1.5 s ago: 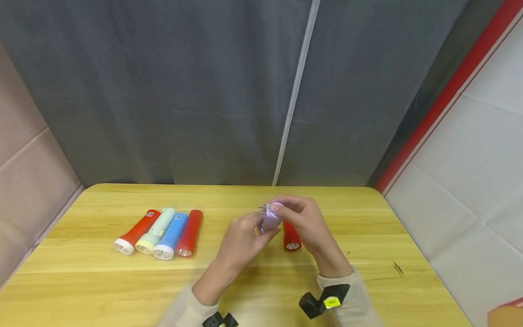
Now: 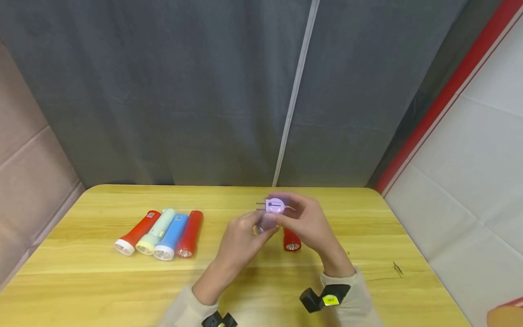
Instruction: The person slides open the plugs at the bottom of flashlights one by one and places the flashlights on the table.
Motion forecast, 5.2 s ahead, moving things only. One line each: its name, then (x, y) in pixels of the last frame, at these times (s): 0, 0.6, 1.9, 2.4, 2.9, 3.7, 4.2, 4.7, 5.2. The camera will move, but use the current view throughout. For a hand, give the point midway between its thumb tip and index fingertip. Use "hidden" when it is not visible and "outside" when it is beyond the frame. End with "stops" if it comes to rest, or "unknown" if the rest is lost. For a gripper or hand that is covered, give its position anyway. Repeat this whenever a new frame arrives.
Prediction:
purple flashlight: (270, 219) (271, 219) (269, 225) (269, 231) (267, 234) (266, 234) (265, 235) stops
left hand: (274, 224) (272, 225) (270, 245) (267, 249) (265, 254) (264, 253) (258, 256) (216, 247) (188, 242)
right hand: (268, 208) (274, 205) (270, 207) (266, 212) (261, 216) (261, 217) (262, 215) (241, 231) (206, 232)

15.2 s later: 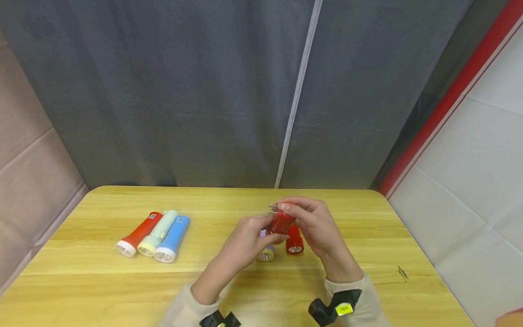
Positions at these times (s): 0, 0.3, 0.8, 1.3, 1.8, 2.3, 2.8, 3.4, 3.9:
red flashlight: (280, 224) (281, 221) (277, 216) (278, 222) (267, 229) (250, 232) (244, 232) (243, 233) (247, 235)
left hand: (288, 233) (287, 230) (282, 226) (283, 231) (272, 236) (252, 239) (248, 249) (248, 251) (252, 254)
right hand: (281, 206) (279, 202) (280, 200) (278, 203) (265, 208) (251, 212) (245, 214) (241, 215) (244, 218)

